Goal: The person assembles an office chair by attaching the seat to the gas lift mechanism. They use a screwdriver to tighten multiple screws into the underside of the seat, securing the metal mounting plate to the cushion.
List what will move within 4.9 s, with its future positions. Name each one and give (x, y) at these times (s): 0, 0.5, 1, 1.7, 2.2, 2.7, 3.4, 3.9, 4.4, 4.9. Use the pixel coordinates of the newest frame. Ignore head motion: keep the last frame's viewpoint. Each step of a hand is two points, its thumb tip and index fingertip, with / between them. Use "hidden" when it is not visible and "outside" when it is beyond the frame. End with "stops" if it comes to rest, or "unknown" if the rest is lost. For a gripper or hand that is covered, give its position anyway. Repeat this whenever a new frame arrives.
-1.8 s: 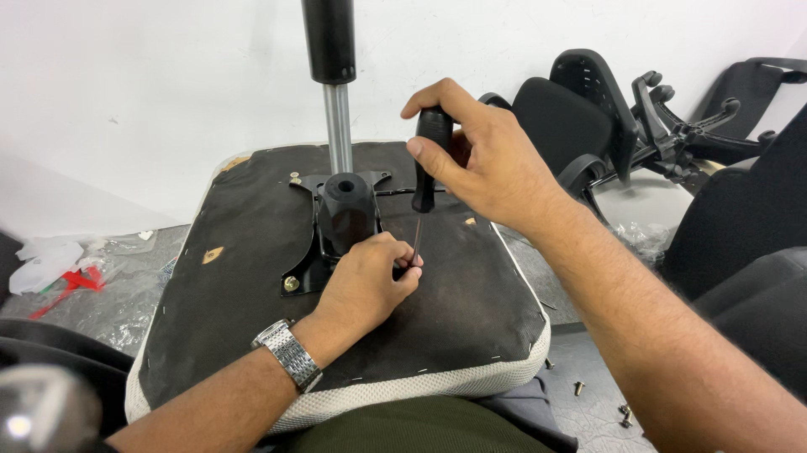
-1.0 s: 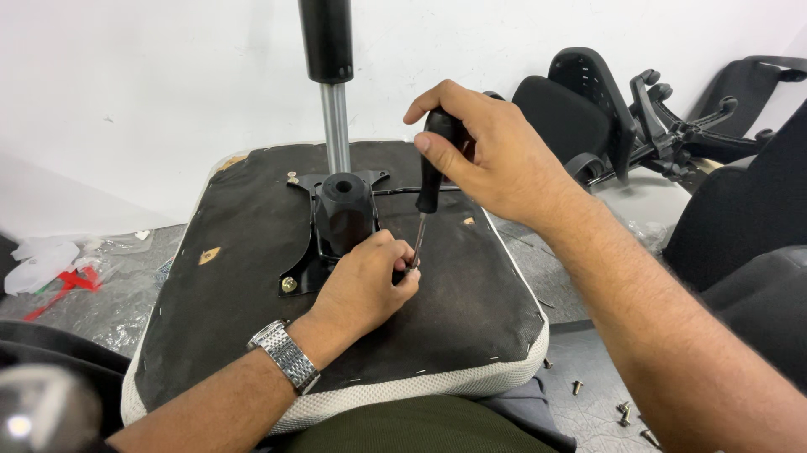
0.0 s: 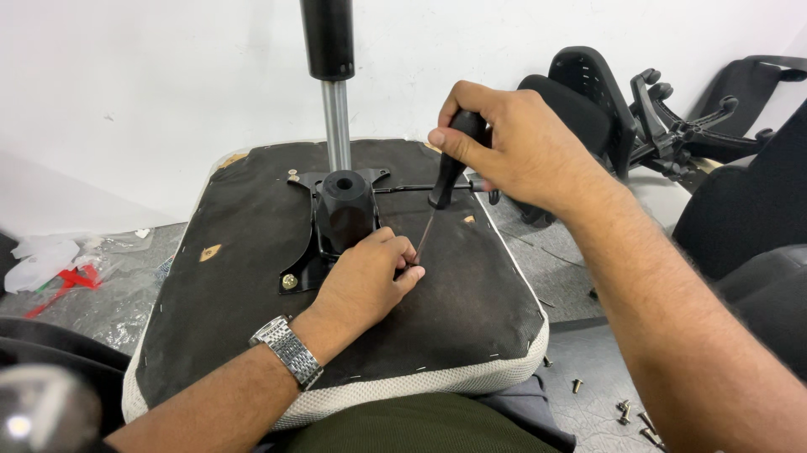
black-handled screwdriver: (443, 191) (438, 195) (438, 188) (434, 189) (459, 205) (458, 200) (451, 195) (450, 195) (446, 197) (441, 199)
left hand: (419, 275)/(408, 264) (423, 274)/(409, 262) (317, 290)/(293, 259) (303, 257)/(303, 248) stops
right hand: (441, 143)/(455, 138) (431, 134)/(440, 134) (434, 122)/(439, 126) (421, 120)/(430, 124) (469, 180)/(468, 158) (464, 158)/(484, 150) (462, 136)/(462, 129) (461, 132)/(472, 129) (463, 141)/(477, 136) (432, 151)/(434, 142)

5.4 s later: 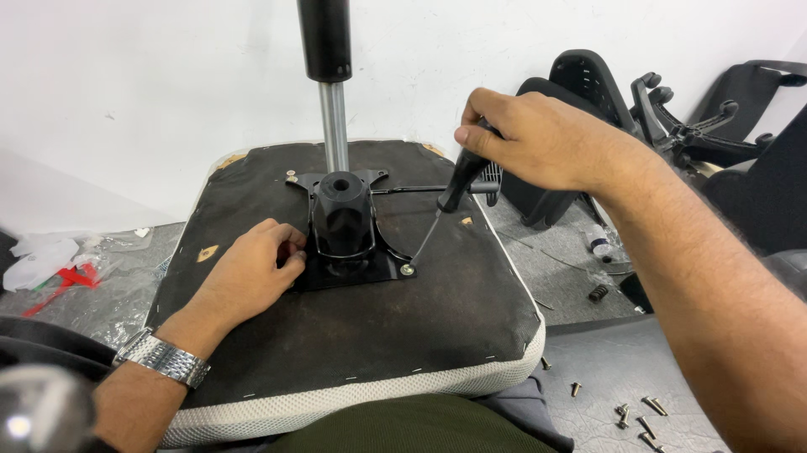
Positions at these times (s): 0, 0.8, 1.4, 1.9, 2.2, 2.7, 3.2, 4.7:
black-handled screwdriver: (454, 193) (456, 193) (460, 194) (467, 189) (478, 200) (501, 237) (490, 218) (465, 209)
left hand: (301, 256)/(300, 249) (371, 273)/(363, 270) (409, 268)/(401, 264) (411, 269)/(403, 262) (409, 272)/(396, 269) (417, 274)/(407, 262) (416, 279)/(405, 266) (411, 276)/(403, 273)
right hand: (470, 133)/(480, 134) (464, 151)/(476, 132) (476, 148)/(484, 129) (478, 143)/(489, 127) (500, 158)/(509, 155) (551, 214)/(544, 206) (528, 189)/(527, 178) (500, 169)/(510, 165)

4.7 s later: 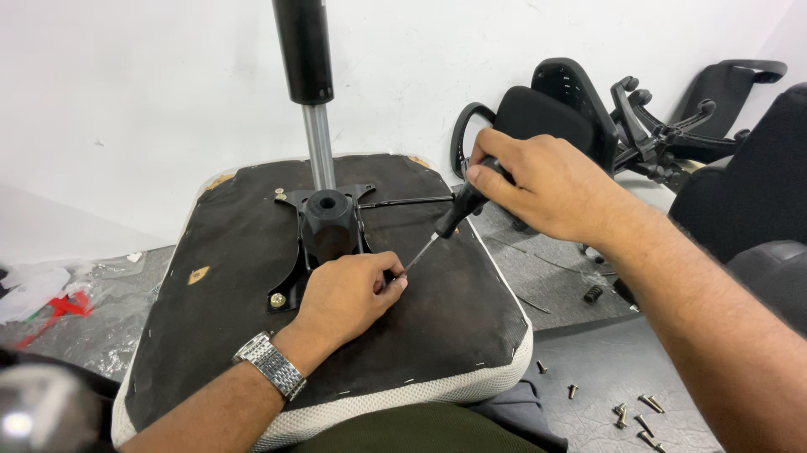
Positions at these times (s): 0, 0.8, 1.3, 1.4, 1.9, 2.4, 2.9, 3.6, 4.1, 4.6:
right hand: (484, 178)/(494, 173) (473, 183)/(467, 170) (469, 190)/(477, 183) (466, 182)/(475, 179) (458, 173)/(458, 161) (474, 184)/(487, 179) (455, 168)/(462, 166) (447, 159)/(463, 156) (470, 170)/(480, 169) (449, 169)/(449, 155)

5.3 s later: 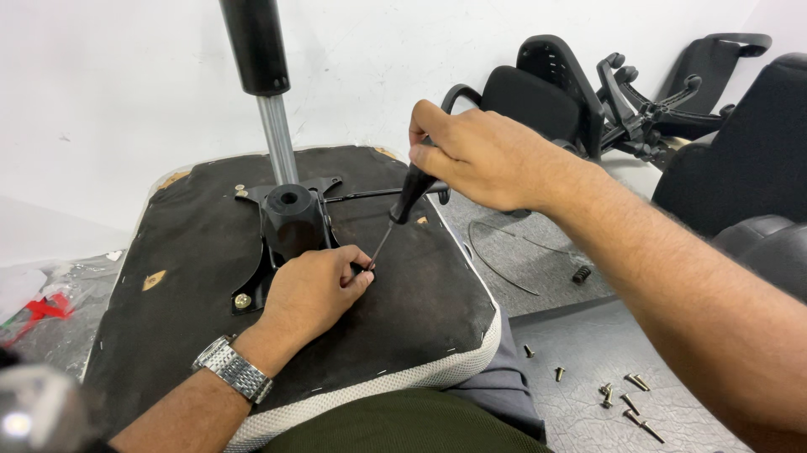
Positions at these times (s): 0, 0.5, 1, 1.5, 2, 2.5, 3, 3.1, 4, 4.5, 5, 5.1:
right hand: (425, 152)/(436, 146) (409, 162)/(414, 149) (421, 165)/(427, 161) (420, 167)/(423, 159) (414, 154)/(430, 146) (407, 143)/(420, 148) (417, 156)/(417, 147) (420, 155)/(430, 149) (397, 154)/(419, 151) (412, 154)/(413, 143) (404, 152)/(413, 141) (411, 151)/(430, 144)

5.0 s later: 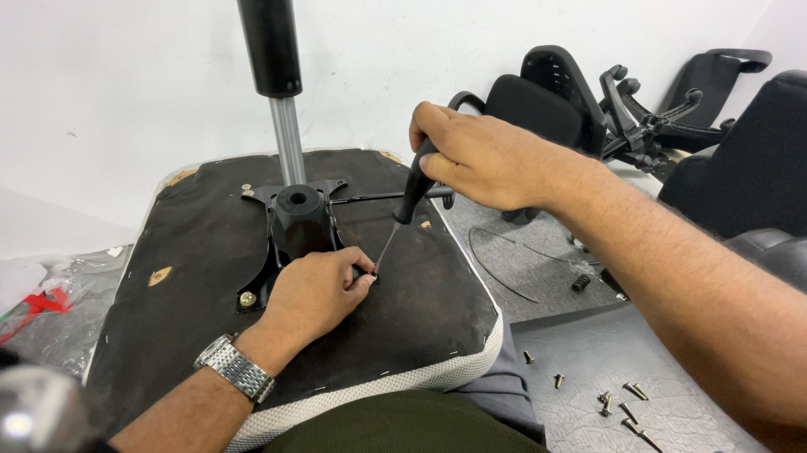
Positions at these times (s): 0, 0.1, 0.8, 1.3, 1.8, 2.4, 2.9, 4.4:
black-handled screwdriver: (407, 205) (408, 206) (399, 205) (410, 205) (409, 207) (411, 211) (411, 204) (459, 213)
right hand: (412, 153)/(420, 142) (419, 152)/(437, 145) (403, 153)/(410, 143) (418, 144)/(436, 145) (422, 155)/(434, 150) (425, 156)/(438, 154) (427, 156)/(434, 144) (496, 160)/(501, 174)

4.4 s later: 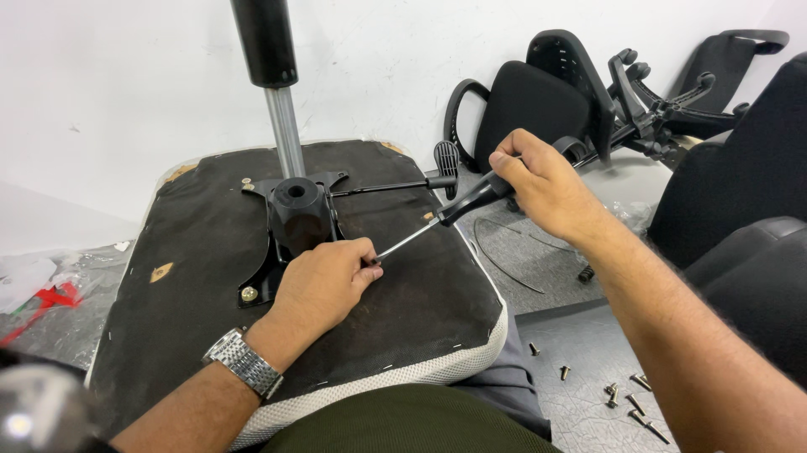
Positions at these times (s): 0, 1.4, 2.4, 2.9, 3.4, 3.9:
black-handled screwdriver: (456, 209) (461, 145) (474, 202) (472, 150) (458, 163) (501, 240)
office chair seat with gas lift mechanism: (304, 262) (306, 262) (279, 243) (271, 247) (268, 249) (294, 257)
brass-coloured screw: (376, 263) (273, 275) stops
left hand: (378, 272)/(367, 272) (72, 335)/(28, 345) (133, 203)/(128, 208) (151, 276)/(131, 248) (146, 279)/(101, 288) (169, 235)/(136, 229)
right hand: (494, 154)/(499, 169) (439, 155)/(447, 168) (441, 227)/(446, 213) (446, 165)/(468, 173) (438, 182)/(477, 186) (473, 253)/(506, 273)

